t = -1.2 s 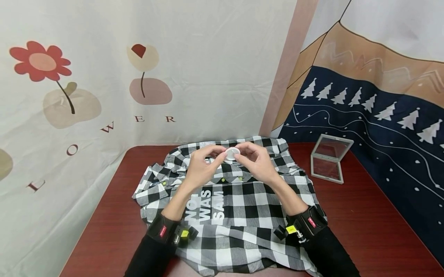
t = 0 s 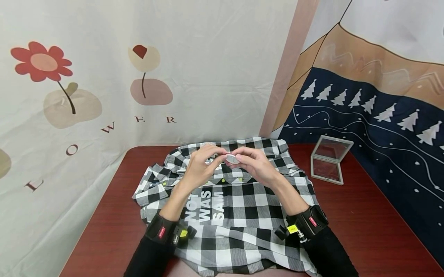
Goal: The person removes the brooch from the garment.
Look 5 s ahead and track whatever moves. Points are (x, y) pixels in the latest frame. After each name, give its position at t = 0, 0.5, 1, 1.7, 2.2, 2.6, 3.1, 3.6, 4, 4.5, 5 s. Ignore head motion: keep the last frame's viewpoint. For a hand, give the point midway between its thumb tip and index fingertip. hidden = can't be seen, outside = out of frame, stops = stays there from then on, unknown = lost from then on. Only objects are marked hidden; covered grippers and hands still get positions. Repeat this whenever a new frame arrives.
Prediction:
round red pin brooch with white back: (232, 159) (233, 159) (234, 155) (234, 154) (239, 154) (246, 156) (263, 160) (278, 161) (289, 160) (306, 161) (319, 163)
left hand: (228, 156) (229, 155) (229, 153) (226, 154) (230, 155) (235, 158) (247, 163) (264, 168) (275, 171) (289, 176) (297, 180)
right hand: (234, 157) (235, 157) (235, 155) (233, 156) (238, 157) (246, 158) (263, 162) (278, 163) (289, 161) (306, 162) (321, 164)

